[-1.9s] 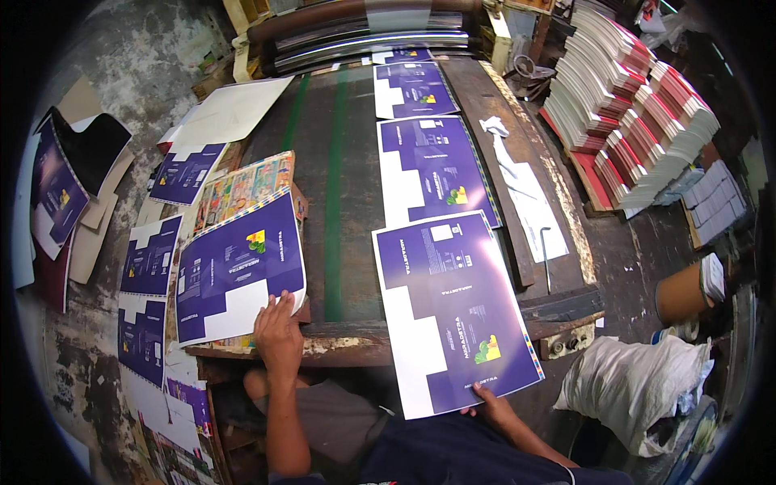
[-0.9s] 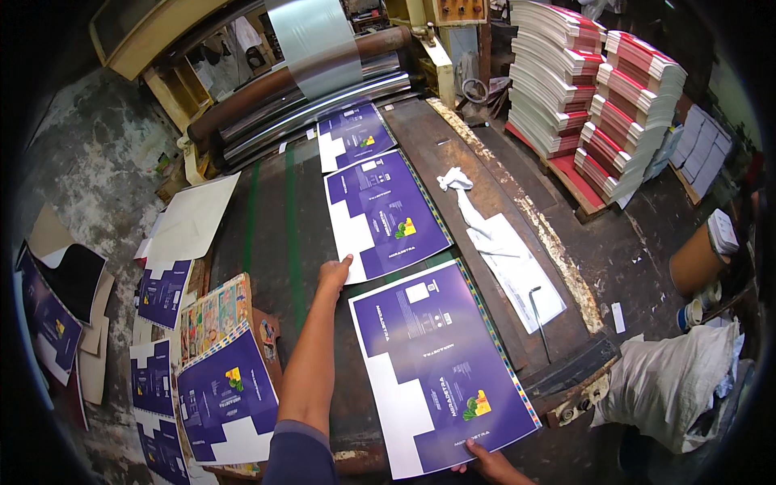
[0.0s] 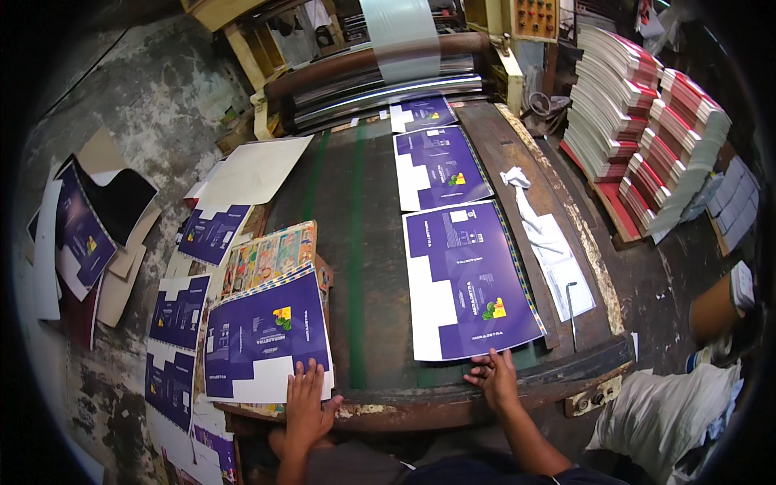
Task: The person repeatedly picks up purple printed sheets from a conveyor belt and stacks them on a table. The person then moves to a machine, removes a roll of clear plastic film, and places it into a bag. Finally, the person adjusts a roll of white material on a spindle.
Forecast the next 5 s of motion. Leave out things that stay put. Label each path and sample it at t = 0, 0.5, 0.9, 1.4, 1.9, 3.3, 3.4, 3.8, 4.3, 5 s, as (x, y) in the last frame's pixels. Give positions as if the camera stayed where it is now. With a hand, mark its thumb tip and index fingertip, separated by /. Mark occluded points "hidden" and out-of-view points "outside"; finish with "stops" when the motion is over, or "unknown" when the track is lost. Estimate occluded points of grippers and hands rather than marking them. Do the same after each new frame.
purple printed sheet: (467, 279) (418, 192) stops
purple printed sheet: (267, 339) (270, 336) (426, 334) (486, 376) (472, 341) (382, 149) stops
purple printed sheet: hidden hidden (267, 344) (273, 340) (264, 345) (466, 371) (483, 381) (473, 309) (465, 301) (417, 216)
purple printed sheet: hidden hidden hidden hidden hidden (304, 347) (366, 341) (478, 406) (483, 418) (465, 358)
left hand: (338, 397)/(319, 368) (306, 384)/(314, 379) (392, 429)/(390, 405) (316, 384)/(318, 370) (323, 383)/(318, 372) (363, 398)/(364, 389) (394, 420)/(397, 416) (429, 478)/(438, 477) outside/(439, 482) (441, 432)/(448, 426)
right hand: (494, 351)/(490, 347) (494, 341)/(494, 328) (467, 391)/(461, 396) (499, 448)/(488, 449) (505, 404)/(485, 411) (499, 423)/(493, 426) (500, 427)/(493, 432) (491, 449)/(484, 450) (503, 418)/(488, 419) (531, 388)/(517, 383)

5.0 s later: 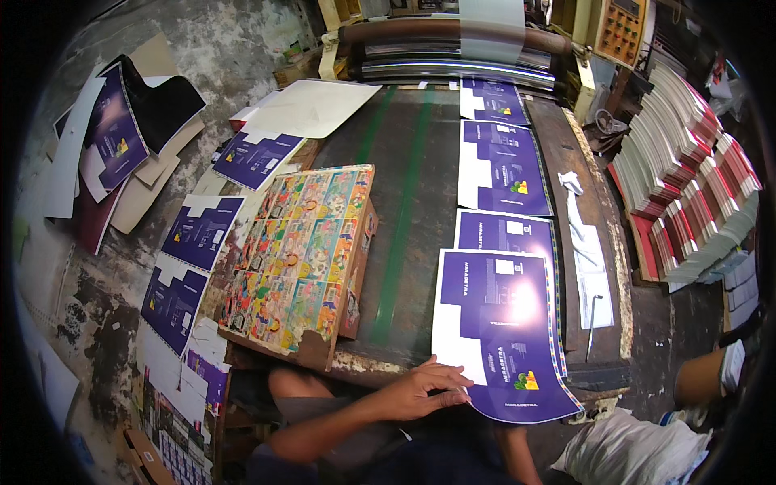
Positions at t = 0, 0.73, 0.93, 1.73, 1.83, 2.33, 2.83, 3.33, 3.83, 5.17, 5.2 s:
purple printed sheet: (501, 333) (501, 283) (502, 275) (490, 312) (494, 321) (502, 335) (499, 295) (465, 114) stops
purple printed sheet: (256, 158) (256, 158) (256, 158) (158, 137) (150, 148) (210, 294) (218, 324) (233, 317) (241, 311) (376, 298) (387, 303)
large white sheet with red printed side: (312, 108) (312, 108) (312, 108) (221, 36) (217, 43) (340, 237) (340, 237) (340, 237) (333, 229) (246, 243) (246, 243)
left hand: (461, 403)/(466, 400) (368, 160)/(359, 153) (334, 149)/(321, 146) (136, 50)/(130, 40) (125, 58)/(119, 42) (351, 384)/(347, 380) (296, 369)/(280, 354) (274, 367)/(269, 340) (281, 362)/(280, 336) (410, 414)/(413, 402) (426, 413)/(427, 401)
right hand: (539, 384)/(526, 376) (501, 360)/(491, 369) (502, 357)/(492, 369) (487, 392)/(473, 395) (490, 398)/(475, 398) (498, 410)/(479, 415) (513, 360)/(500, 360) (359, 376)/(349, 327) (348, 285)/(345, 276) (411, 382)/(398, 374) (435, 379)/(421, 375)

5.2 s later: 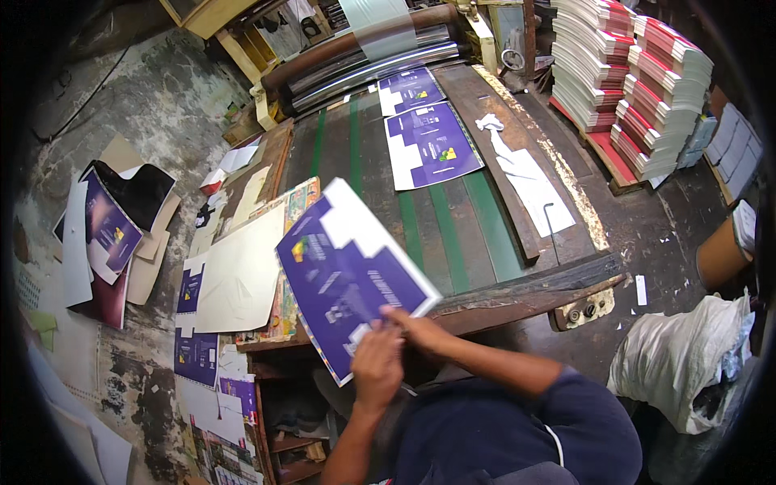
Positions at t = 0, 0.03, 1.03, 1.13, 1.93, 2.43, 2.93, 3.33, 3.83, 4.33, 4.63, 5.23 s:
purple printed sheet: (352, 276) (363, 278) (463, 254) (462, 242) (424, 204) (406, 174) stops
small cutter blade: hidden hidden hidden hidden hidden hidden (484, 82) (483, 90) (480, 91) (464, 83) (431, 64) (416, 65)
left hand: (389, 349)/(387, 336) (404, 346)/(400, 333) (418, 284)/(405, 278) (417, 269)/(408, 266) (403, 186)/(386, 193) (499, 222)/(476, 215) (499, 243)/(477, 249) (534, 198)/(521, 206) (508, 115)/(498, 118) (453, 83)/(446, 85) (453, 87)/(450, 93) (438, 96)/(437, 100)
right hand: (382, 322)/(380, 326) (406, 317)/(402, 323) (502, 279)/(497, 289) (504, 273)/(497, 283) (592, 330)/(582, 334) (574, 326)/(577, 328) (540, 183)/(539, 186) (482, 109)/(478, 105) (483, 118)/(480, 116) (480, 109)/(477, 111) (451, 90)/(454, 95) (434, 89)/(436, 93)

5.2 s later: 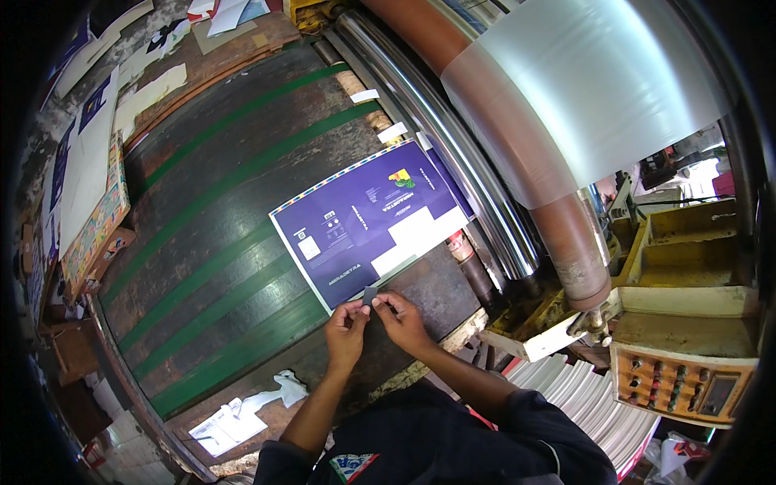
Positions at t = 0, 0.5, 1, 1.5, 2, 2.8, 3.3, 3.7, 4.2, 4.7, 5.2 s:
small cutter blade: (369, 297) (389, 286) (426, 168) (483, 179) (391, 319) hidden hidden (401, 343) (398, 339) (404, 336) (410, 332)
clear laminating film web: (580, 97) (580, 97) (580, 97) (562, 95) (534, 92) (612, 198) (620, 290) (659, 281) (650, 277) (629, 259) (629, 259)
left hand: (365, 307)/(362, 303) (383, 296)/(379, 290) (426, 180)/(421, 177) (481, 190)/(485, 187) (398, 335)/(398, 327) (541, 332)/(551, 319) (430, 358)/(428, 342) (405, 356)/(402, 341) (394, 348)/(388, 332) (472, 384)/(484, 365) (481, 383)/(513, 367)
right hand: (376, 301)/(373, 301) (393, 292)/(389, 293) (514, 248)/(507, 235) (624, 127)/(602, 121) (569, 112)/(543, 103) (680, 176)/(659, 160) (723, 282)/(721, 277) (751, 258)/(750, 245) (719, 232)/(720, 224) (601, 351)/(594, 338) (546, 388)/(536, 383)

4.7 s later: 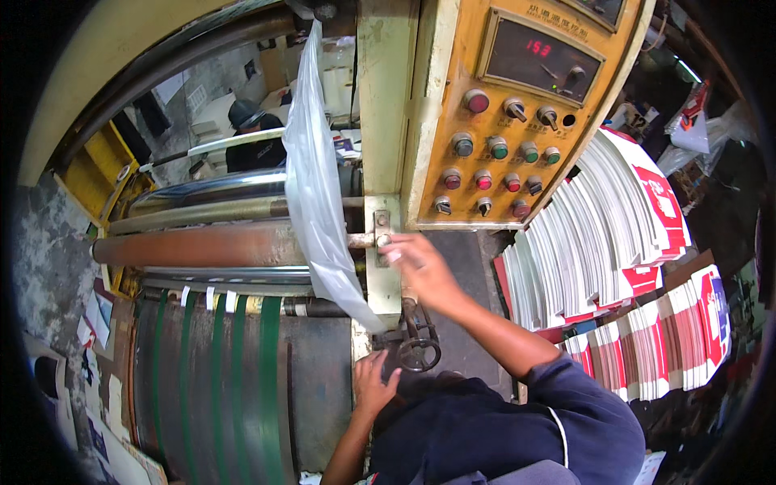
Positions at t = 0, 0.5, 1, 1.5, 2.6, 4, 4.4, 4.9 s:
black hex key: hidden hidden outside outside outside (372, 371) (373, 374) hidden
left hand: (396, 372)/(383, 353) (439, 349)/(432, 318) (437, 351)/(398, 343) outside outside (342, 389)/(354, 381) (345, 399)/(354, 389) (385, 393)/(389, 382)
right hand: (390, 259)/(385, 254) (489, 290)/(482, 296) (433, 297)/(424, 302) (406, 308)/(403, 292) (400, 327)/(402, 312) (544, 358)/(544, 362) (537, 348)/(535, 353) (528, 351)/(527, 355)

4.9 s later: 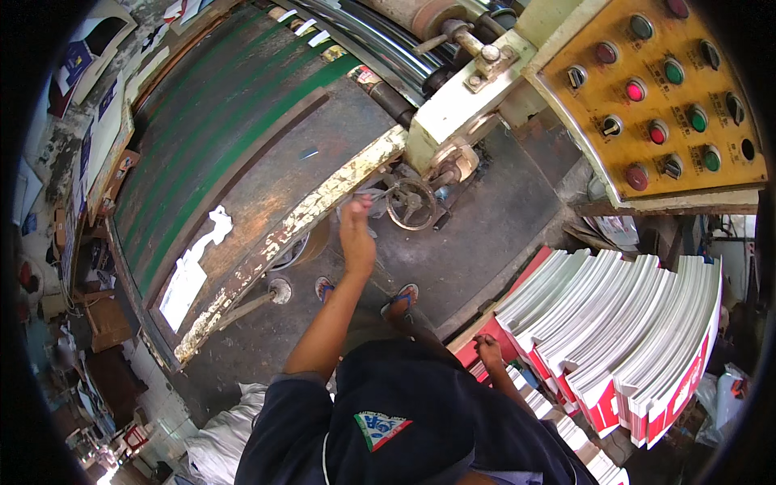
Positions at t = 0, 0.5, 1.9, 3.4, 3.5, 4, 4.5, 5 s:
bundle of clear plastic film scraps: (371, 204) (371, 204) (350, 193) (427, 261) (422, 258) (401, 237) (421, 253) (405, 251)
strip of clear plastic film: hidden hidden (333, 196) (333, 196) (333, 196) (333, 196) (302, 186) (353, 229)
left hand: (348, 205)/(362, 203) (378, 213)/(367, 194) (342, 181)/(339, 158) (365, 246)/(364, 246) (383, 261)/(384, 260) (398, 266)/(409, 253) (335, 191)/(321, 175) (400, 251)/(406, 236)
right hand: (478, 336)/(474, 339) (452, 267)/(447, 272) (438, 236)/(442, 239) (452, 271)/(463, 262) (447, 266)/(458, 258) (408, 243)/(409, 239) (442, 260)/(448, 255) (418, 251)/(422, 243)

